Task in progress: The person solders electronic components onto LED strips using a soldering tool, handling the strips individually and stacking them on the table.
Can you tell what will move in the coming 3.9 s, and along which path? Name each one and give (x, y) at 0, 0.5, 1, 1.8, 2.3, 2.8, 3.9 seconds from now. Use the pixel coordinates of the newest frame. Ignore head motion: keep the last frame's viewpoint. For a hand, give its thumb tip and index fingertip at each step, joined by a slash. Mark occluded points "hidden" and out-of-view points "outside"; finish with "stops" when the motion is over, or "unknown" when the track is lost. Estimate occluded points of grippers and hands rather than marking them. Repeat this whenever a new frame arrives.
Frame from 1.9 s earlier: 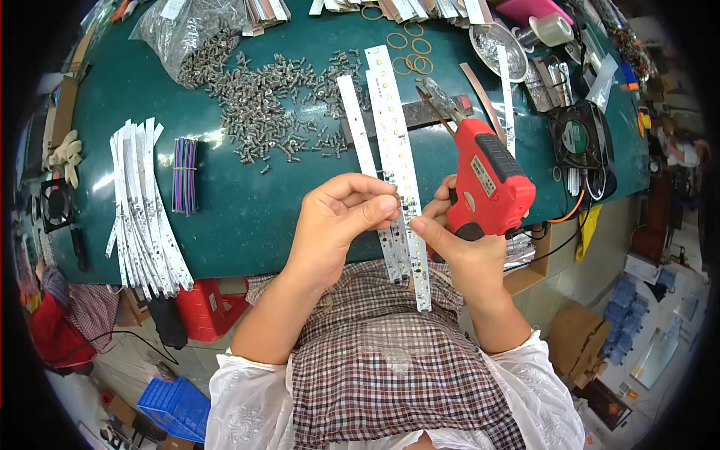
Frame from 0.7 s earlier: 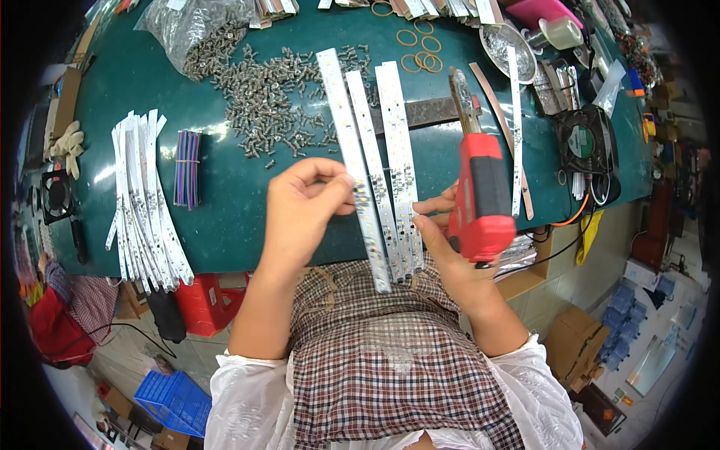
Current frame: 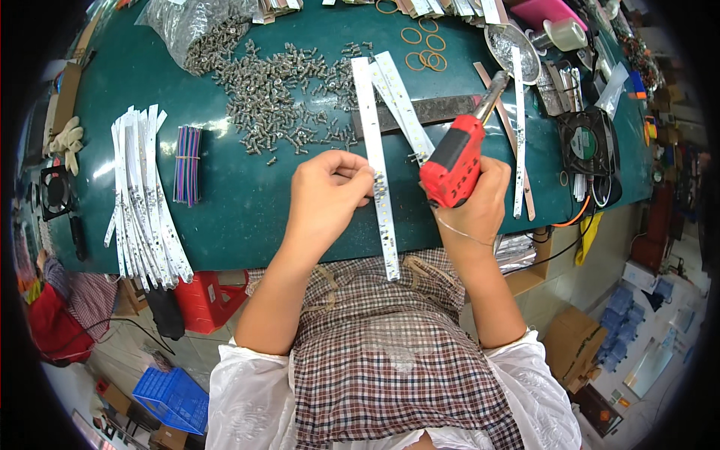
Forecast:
red soldering gun: (458, 155) (507, 183) (479, 268) (464, 259) (507, 263) (552, 143) (608, 228)
white LED strip: (520, 129) (520, 129) (520, 129) (520, 129) (520, 129) (520, 129) (566, 179)
small bunch of white LED strips: (421, 144) (440, 156) stops
left hand: (370, 169)/(368, 169) (374, 169)/(365, 162) (375, 171)/(382, 155) (372, 173)/(381, 156) (378, 172)/(385, 157) (374, 176)/(382, 153) (331, 122)/(324, 122)
right hand: (434, 183)/(473, 156) (459, 202)/(503, 181) (444, 293)/(451, 278) (435, 285)/(439, 269) (466, 281)/(471, 267) (527, 161)/(555, 150) (540, 240)/(585, 216)

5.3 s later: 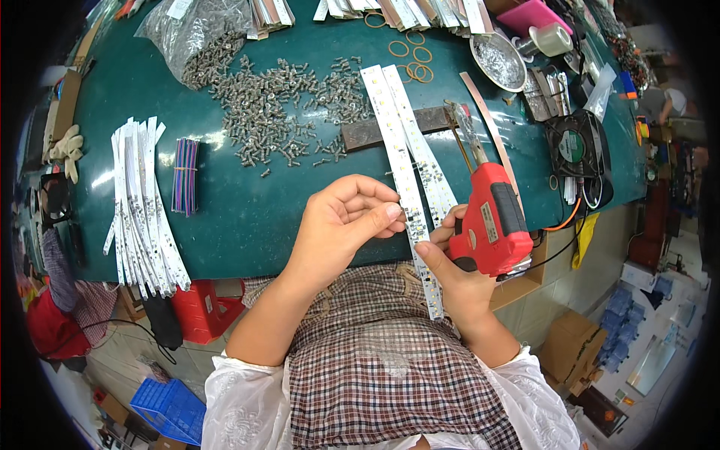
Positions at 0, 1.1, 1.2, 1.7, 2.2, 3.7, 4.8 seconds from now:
red soldering gun: (491, 210) (486, 211) (484, 212) (499, 231) (473, 273) (448, 267) (537, 234)
white LED strip: (407, 193) (407, 195) (407, 195) (371, 178) stops
left hand: (392, 205)/(391, 196) (397, 205)/(397, 197) (396, 203)/(396, 199) (361, 177)/(356, 178) (361, 184)/(360, 169) stops
right hand: (415, 250)/(451, 212) (409, 250)/(446, 215) (407, 252)/(442, 217) (431, 252)/(452, 230) (436, 296)/(441, 280) (423, 286)/(430, 274) (492, 243)/(500, 231)

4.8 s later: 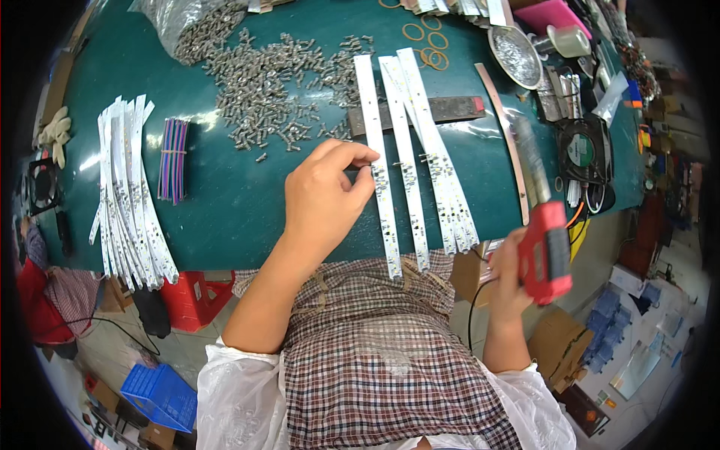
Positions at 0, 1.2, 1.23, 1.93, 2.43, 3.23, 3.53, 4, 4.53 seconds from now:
red soldering gun: (544, 238) (634, 253) (634, 255) (594, 249) (578, 243) (573, 241) (571, 242) (566, 242) (521, 204)
copper-backed white LED strip: (510, 137) (599, 221) (598, 222) (558, 204) (532, 204) (523, 202) (520, 205) (513, 203) (441, 183)
left hand: (364, 173)/(370, 157) (290, 157)/(286, 149) (291, 157)/(287, 149) (265, 131)/(258, 131) (264, 132)/(254, 115) (262, 131)/(255, 120) (253, 123)/(251, 117) (253, 119)/(258, 120) (391, 205)/(391, 191)
right hand: (499, 244)/(507, 233) (593, 231)/(615, 228) (589, 232)/(613, 228) (523, 250)/(563, 229) (504, 252)/(545, 229) (494, 250)/(539, 227) (492, 251)/(537, 230) (487, 252)/(530, 231) (442, 241)/(476, 206)

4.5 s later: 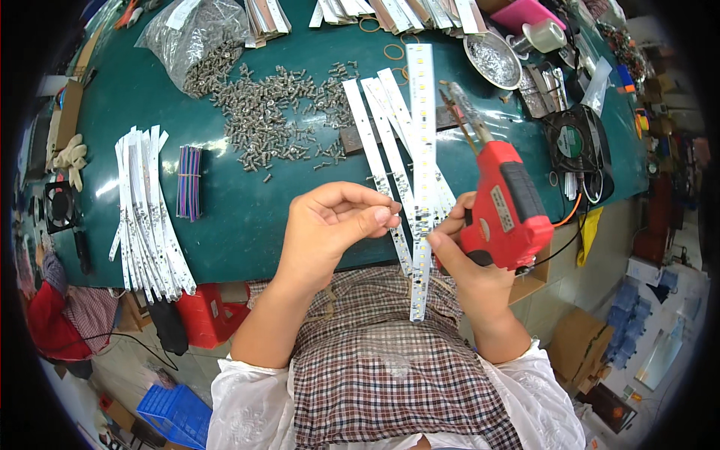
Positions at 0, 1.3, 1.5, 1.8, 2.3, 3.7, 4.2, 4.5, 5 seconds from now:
red soldering gun: (503, 197) (488, 198) (488, 199) (488, 198) (489, 197) (461, 266) (450, 262) (449, 263) (459, 264)
copper-backed white LED strip: (424, 186) (407, 193) (408, 192) (410, 192) (410, 190) (359, 179) stops
left hand: (381, 209)/(381, 197) (390, 205)/(391, 199) (390, 202)/(391, 196) (393, 203)/(389, 195) (393, 204)/(395, 193) (348, 190)/(350, 172) stops
right hand: (432, 239)/(461, 203) (419, 241)/(437, 206) (420, 241)/(438, 205) (421, 238)/(440, 201) (418, 240)/(445, 203) (429, 295)/(430, 276) stops

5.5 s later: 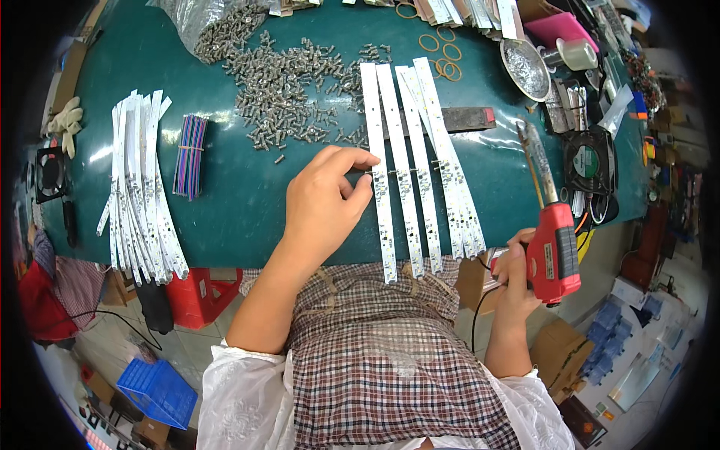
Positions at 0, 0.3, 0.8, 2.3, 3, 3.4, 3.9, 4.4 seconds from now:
red soldering gun: (554, 241) (531, 212) (465, 174) (441, 181) (466, 197) (468, 203) (539, 205) (539, 208)
copper-backed white LED strip: (379, 171) (379, 171) (378, 174) (399, 176) (392, 171) hidden hidden hidden
small bunch of white LED strips: (448, 163) (448, 163) (448, 163) (414, 173) (413, 171) (351, 156) (121, 196) hidden
left hand: (363, 182)/(370, 163) (365, 185)/(369, 159) (380, 210)/(356, 207) (409, 210)/(385, 214) (423, 210)/(388, 220) (368, 200)/(329, 212) (138, 206)/(118, 214) (161, 195)/(123, 203)
right hand: (509, 246)/(517, 236) (501, 219)/(525, 208) (455, 200)/(485, 175) (424, 206)/(456, 183) (436, 211)/(457, 194) (426, 215)/(452, 193) (499, 208)/(516, 193) (500, 214)/(518, 196)

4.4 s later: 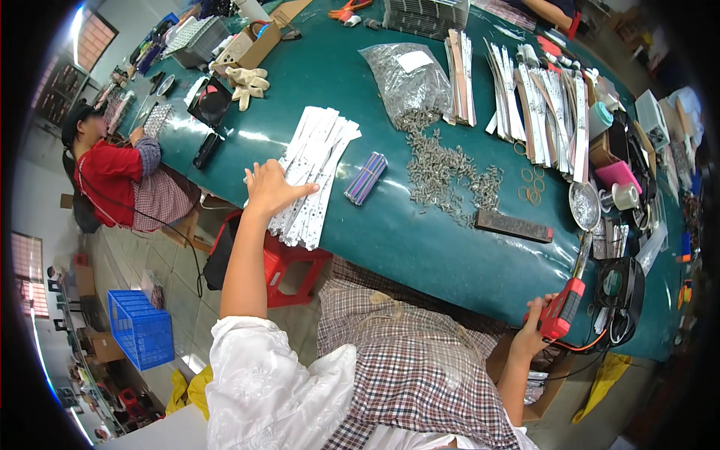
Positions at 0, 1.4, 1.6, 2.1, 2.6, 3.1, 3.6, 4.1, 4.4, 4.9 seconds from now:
red soldering gun: (565, 304) (566, 302) (567, 301) (568, 303) (573, 308) (580, 317) (585, 327) (590, 346) (593, 349) (598, 357)
large stack of white LED strips: (306, 177) (248, 148) (248, 150) (245, 148) stops
bundle of pink and blue wires: (366, 178) (366, 178) (366, 178) (366, 178) (371, 172) (258, 156) (264, 156) stops
thick bundle of copper-backed LED strips: (575, 124) (575, 124) (575, 124) (575, 124) (575, 124) (575, 124) (575, 124) (571, 130) (571, 129) (553, 16)
left hand: (313, 189)/(275, 174) (262, 166)/(226, 147) (262, 169)/(225, 145) (254, 154)/(220, 147) (379, 185)/(357, 158) (263, 160)/(247, 152) (457, 88)/(458, 85) (576, 144)/(589, 149) (566, 137)/(569, 139) (575, 28)/(568, 17)
right hand: (537, 303)/(552, 293) (540, 304)/(556, 297) (540, 304)/(556, 296) (542, 306)/(558, 298) (548, 309)/(562, 302) (556, 317)/(570, 312) (561, 321)/(578, 317) (570, 335)/(585, 331) (574, 337)/(589, 335) (578, 342)/(594, 338)

